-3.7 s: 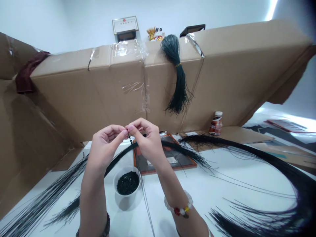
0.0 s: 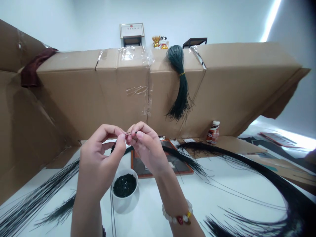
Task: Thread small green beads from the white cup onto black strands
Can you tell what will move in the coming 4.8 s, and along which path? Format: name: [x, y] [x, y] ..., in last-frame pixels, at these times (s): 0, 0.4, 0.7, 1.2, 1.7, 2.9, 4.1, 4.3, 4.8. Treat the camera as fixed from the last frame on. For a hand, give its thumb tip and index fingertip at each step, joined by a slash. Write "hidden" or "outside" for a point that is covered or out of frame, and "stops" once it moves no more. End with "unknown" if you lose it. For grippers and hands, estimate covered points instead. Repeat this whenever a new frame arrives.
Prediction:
pair of thin black beaded strands: [111, 188] [114, 194] [121, 183] [119, 184] [121, 183] [118, 176] [123, 176] [122, 174] [121, 173]
small dark green bead: [136, 133] [137, 128] [135, 126] [133, 126] [132, 126] [127, 128] [133, 127] stops
right hand: [135, 131]/[134, 135] [136, 126]/[134, 129] [135, 125]/[134, 125] [132, 124]/[131, 124] [129, 125]/[129, 124] [128, 127]/[131, 129] [132, 126]/[133, 127] stops

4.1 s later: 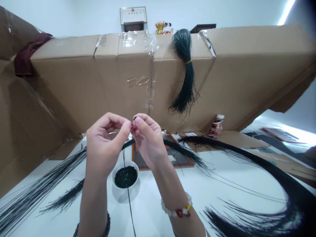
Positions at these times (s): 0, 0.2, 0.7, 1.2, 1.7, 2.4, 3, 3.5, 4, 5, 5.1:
pair of thin black beaded strands: [125, 169] [124, 167] [123, 166] [117, 166] [115, 169] [112, 174] [114, 175] [115, 176] [115, 175] [114, 178] [114, 178]
small dark green bead: [135, 118] [135, 117] [134, 118] [134, 128] [133, 130] [132, 133] [135, 134] [135, 134] [134, 133] [133, 137] [133, 137]
left hand: [130, 122]/[130, 125] [129, 122]/[130, 125] [128, 123]/[128, 126] [131, 129]/[130, 131] [130, 128]/[129, 135] [129, 130]/[129, 138] [130, 133]/[131, 141] [131, 131]/[131, 136] [130, 131]/[129, 138] [128, 136]/[132, 140] [129, 135]/[132, 141]
right hand: [134, 117]/[135, 117] [135, 117]/[136, 117] [133, 118]/[135, 118] [132, 127]/[135, 129] [131, 129]/[133, 132] [130, 132]/[132, 135] [132, 133]/[135, 137] [132, 133]/[136, 136] [132, 132]/[136, 137] [130, 136]/[134, 141] [130, 137]/[133, 142]

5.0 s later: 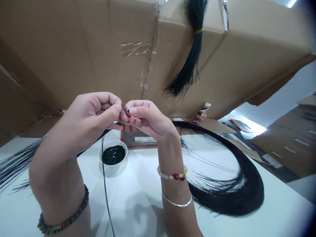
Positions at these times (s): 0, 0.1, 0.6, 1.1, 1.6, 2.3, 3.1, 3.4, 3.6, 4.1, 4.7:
pair of thin black beaded strands: [103, 155] [103, 156] [104, 155] [103, 156] [106, 151] [119, 147] [117, 149] [117, 148] [117, 148] [120, 142] [121, 145]
small dark green bead: [128, 111] [128, 111] [130, 108] [130, 111] [131, 113] [141, 105] [137, 110] [136, 110] [135, 107] [132, 97] [133, 100]
left hand: [122, 109]/[127, 114] [123, 108]/[127, 116] [128, 103]/[127, 114] [130, 106]/[129, 119] [129, 105]/[133, 118] [139, 100]/[139, 110] [138, 111]/[137, 118] [133, 113]/[134, 117] [133, 109]/[131, 115] [133, 96]/[132, 100] [131, 101]/[129, 105]
right hand: [125, 109]/[129, 116] [124, 111]/[128, 116] [128, 107]/[131, 114] [128, 113]/[131, 119] [129, 113]/[132, 119] [138, 104]/[143, 113] [136, 111]/[139, 117] [135, 109]/[138, 116] [134, 107]/[136, 113] [131, 94]/[134, 97] [131, 95]/[133, 98]

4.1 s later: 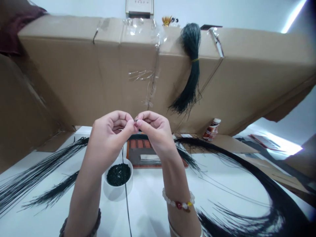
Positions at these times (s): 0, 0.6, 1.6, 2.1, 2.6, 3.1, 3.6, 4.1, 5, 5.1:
pair of thin black beaded strands: [123, 165] [124, 168] [132, 169] [133, 168] [134, 167] [133, 168] [136, 166] [135, 166] stops
small dark green bead: [136, 122] [136, 125] [143, 127] [145, 127] [143, 125] [145, 117] stops
left hand: [136, 121]/[135, 124] [134, 126]/[133, 129] [144, 128]/[144, 132] [144, 126]/[142, 129] [143, 124]/[140, 129] [142, 118]/[140, 122] [142, 118]/[141, 120] [140, 118]/[140, 121] [142, 119]/[142, 121] [143, 119]/[142, 121]
right hand: [134, 120]/[137, 121] [134, 121]/[136, 123] [140, 126]/[144, 127] [143, 127]/[146, 126] [139, 127]/[143, 126] [144, 116]/[143, 118] stops

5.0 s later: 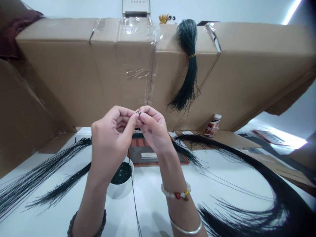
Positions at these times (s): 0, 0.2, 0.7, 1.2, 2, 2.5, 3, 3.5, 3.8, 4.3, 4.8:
pair of thin black beaded strands: [130, 162] [130, 162] [131, 175] [131, 172] [132, 166] [133, 165] [132, 166] [130, 167] [133, 167] [135, 166] [137, 166]
small dark green bead: [140, 113] [140, 114] hidden hidden [142, 116] [141, 114] [140, 116] [140, 120] [141, 120] [144, 120] [144, 119]
right hand: [139, 112]/[140, 114] [139, 112]/[140, 115] [138, 117]/[140, 117] [142, 119]/[144, 117] [142, 114]/[142, 116] [140, 114]/[139, 116] [140, 115]/[140, 117] [138, 120]/[141, 120] [138, 120]/[141, 120] [143, 119]/[144, 120] [143, 119]/[144, 120]

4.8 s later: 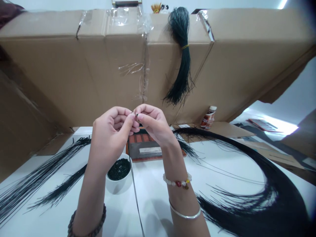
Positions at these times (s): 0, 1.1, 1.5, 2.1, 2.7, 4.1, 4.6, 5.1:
pair of thin black beaded strands: [131, 162] [127, 166] [124, 168] [121, 162] [123, 161] [122, 159] [119, 157] [124, 160]
small dark green bead: [137, 115] [137, 113] [137, 115] [128, 112] [123, 106] [126, 105] [123, 105] [127, 107]
left hand: [138, 113]/[136, 119] [132, 113]/[135, 118] [131, 116]/[133, 117] [127, 113]/[126, 120] [122, 104]/[117, 113] [125, 103]/[121, 108] [122, 103]/[119, 109] [128, 107]/[124, 109]
right hand: [135, 115]/[136, 116] [134, 111]/[135, 115] [134, 113]/[134, 117] [127, 113]/[130, 113] [123, 109]/[125, 103] [127, 102]/[127, 106] [122, 105]/[122, 107] [127, 107]/[128, 111]

